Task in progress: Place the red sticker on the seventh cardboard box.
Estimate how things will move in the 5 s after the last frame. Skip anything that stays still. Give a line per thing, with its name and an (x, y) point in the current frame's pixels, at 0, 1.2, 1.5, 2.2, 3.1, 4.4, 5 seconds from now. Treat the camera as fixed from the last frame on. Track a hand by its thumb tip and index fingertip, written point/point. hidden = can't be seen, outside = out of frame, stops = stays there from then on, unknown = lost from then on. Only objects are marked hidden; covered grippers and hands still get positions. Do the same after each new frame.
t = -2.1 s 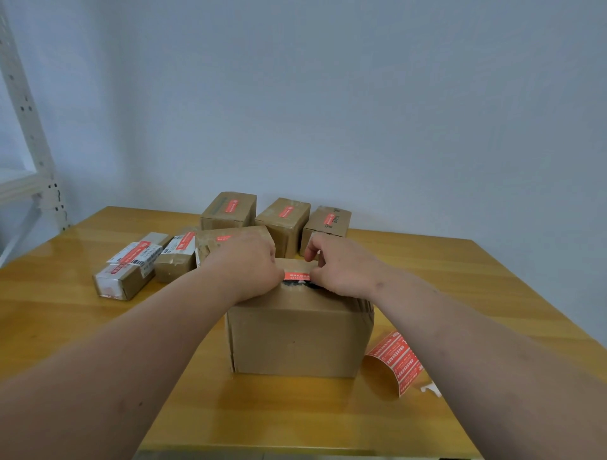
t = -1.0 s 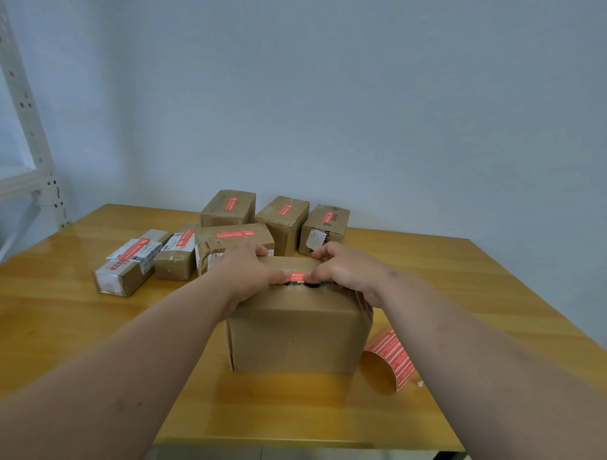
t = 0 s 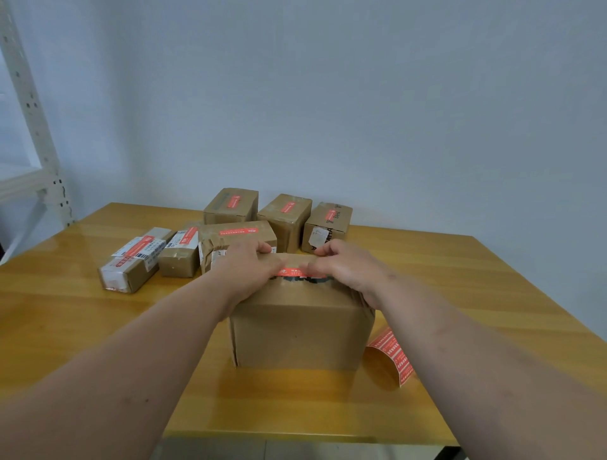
large cardboard box with green-printed tape: (301, 316) (301, 316) (301, 316) (301, 316) (299, 318) (301, 286) (296, 299)
red sticker strip: (295, 272) (297, 274) (296, 274) (296, 276) (296, 275) (258, 234) (263, 258)
left hand: (284, 256)/(275, 247) (287, 264)/(273, 250) (278, 270)/(275, 251) (271, 260)/(275, 249) (257, 276)/(271, 251) (229, 219)/(241, 244) (241, 262)/(243, 240)
right hand: (295, 264)/(307, 257) (304, 265)/(310, 259) (308, 275)/(307, 257) (315, 265)/(309, 255) (340, 259)/(334, 247) (376, 215)/(354, 249) (343, 262)/(342, 244)

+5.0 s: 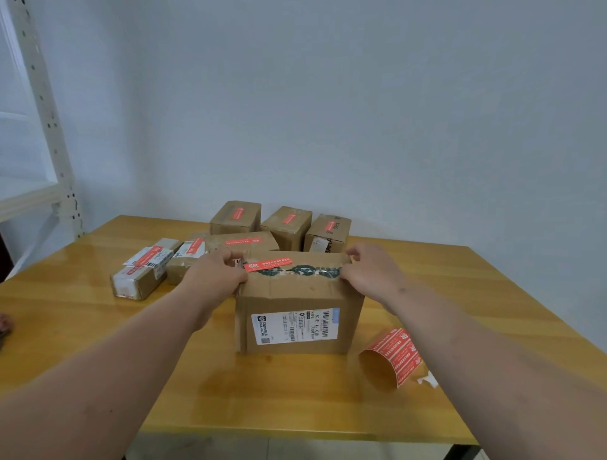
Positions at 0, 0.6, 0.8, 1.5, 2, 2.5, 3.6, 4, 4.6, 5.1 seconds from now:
red sticker strip: (267, 265) (268, 263) (268, 262) (272, 265) (271, 265) (269, 264) (268, 264) (270, 255) (266, 253) (264, 249)
left hand: (247, 268)/(249, 248) (259, 276)/(257, 258) (259, 273)/(257, 258) (265, 274)/(267, 254) (266, 273)/(267, 255) (265, 273)/(266, 256) (265, 272)/(265, 256) (266, 272)/(269, 260) (266, 275)/(257, 253) (263, 271)/(256, 258)
right hand: (342, 268)/(341, 252) (308, 259)/(301, 258) (301, 259)/(294, 261) (292, 259)/(297, 264) (292, 253)/(287, 259) (288, 253)/(285, 258) (287, 252)/(283, 241) (283, 239)/(283, 230) (282, 233)/(279, 224) (278, 225)/(273, 221)

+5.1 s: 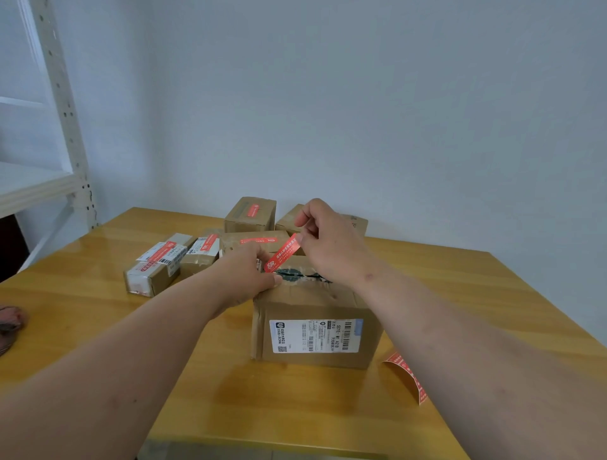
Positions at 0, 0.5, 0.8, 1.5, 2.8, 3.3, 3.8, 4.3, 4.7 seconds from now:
red sticker strip: (284, 252) (316, 235) (321, 236) (310, 258) (316, 273) (316, 273) (316, 275) stops
left hand: (282, 276)/(274, 261) (269, 242)/(277, 245) (321, 227)/(293, 262) (288, 250)/(281, 267) (299, 260)/(287, 268) (301, 261)/(288, 268) (299, 261)/(287, 267) (291, 265)/(296, 265) (319, 271)/(291, 247)
right hand: (301, 228)/(295, 223) (331, 221)/(329, 219) (330, 223)/(331, 222) (331, 248)/(335, 242) (334, 267)/(336, 258) (334, 268)/(335, 258) (334, 270)/(336, 261) (359, 271)/(344, 259) (319, 274)/(340, 248)

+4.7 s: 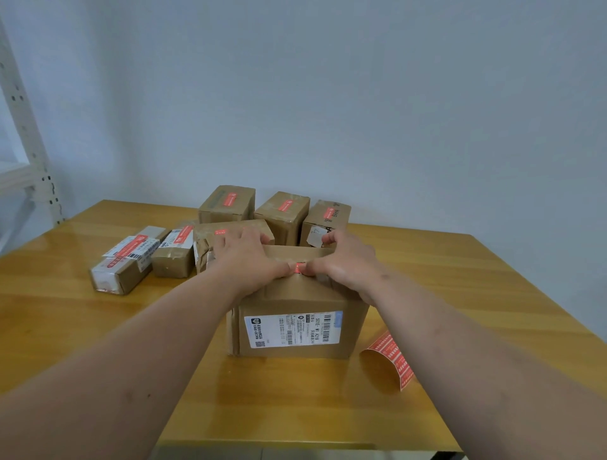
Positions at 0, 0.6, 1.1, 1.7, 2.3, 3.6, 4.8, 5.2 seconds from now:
large cardboard box with green-printed tape: (295, 304) (295, 304) (295, 304) (295, 304) (295, 304) (297, 306) (371, 235) (395, 239)
red sticker strip: (297, 268) (295, 270) (295, 270) (295, 269) (295, 270) (368, 202) stops
left hand: (295, 261)/(267, 236) (290, 267)/(271, 234) (279, 260)/(269, 234) (278, 270)/(275, 238) (270, 269)/(274, 238) (266, 266)/(274, 239) (328, 228)/(315, 205) (366, 257)/(360, 230)
right hand: (296, 263)/(319, 236) (293, 272)/(312, 244) (311, 262)/(317, 245) (312, 272)/(312, 245) (325, 265)/(314, 243) (329, 270)/(312, 244) (378, 216)/(410, 212) (388, 213)/(433, 219)

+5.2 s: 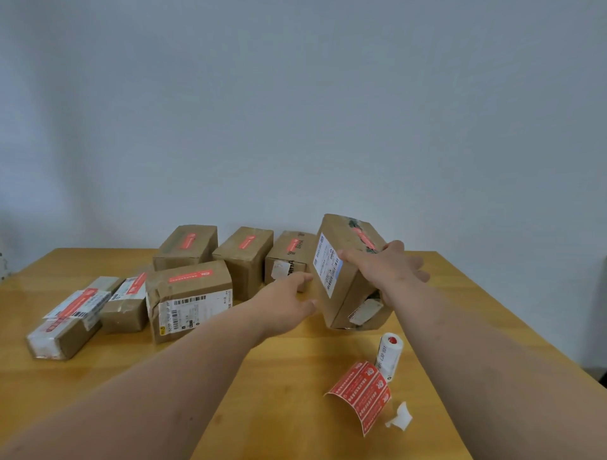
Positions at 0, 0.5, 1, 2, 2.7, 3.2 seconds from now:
large cardboard box with green-printed tape: (351, 272) (342, 276) (330, 256) (324, 253) stops
medium cardboard box with white shipping label: (191, 300) (191, 300) (188, 286) (188, 310) (165, 308) (196, 290)
long narrow box with white labels: (76, 317) (76, 317) (76, 317) (76, 317) (94, 298) (127, 278)
small cardboard box with white label: (128, 303) (128, 303) (128, 303) (128, 303) (134, 295) (160, 279)
left hand: (319, 296)/(313, 267) (317, 298)/(316, 273) (258, 269)/(257, 252) (142, 285)/(149, 293) (89, 326)/(74, 306) (139, 304)/(116, 292)
right hand: (339, 249)/(386, 249) (334, 254)/(360, 257) (335, 256)/(342, 241) (204, 323)/(223, 274) (176, 321)/(201, 272) (228, 300)/(225, 257)

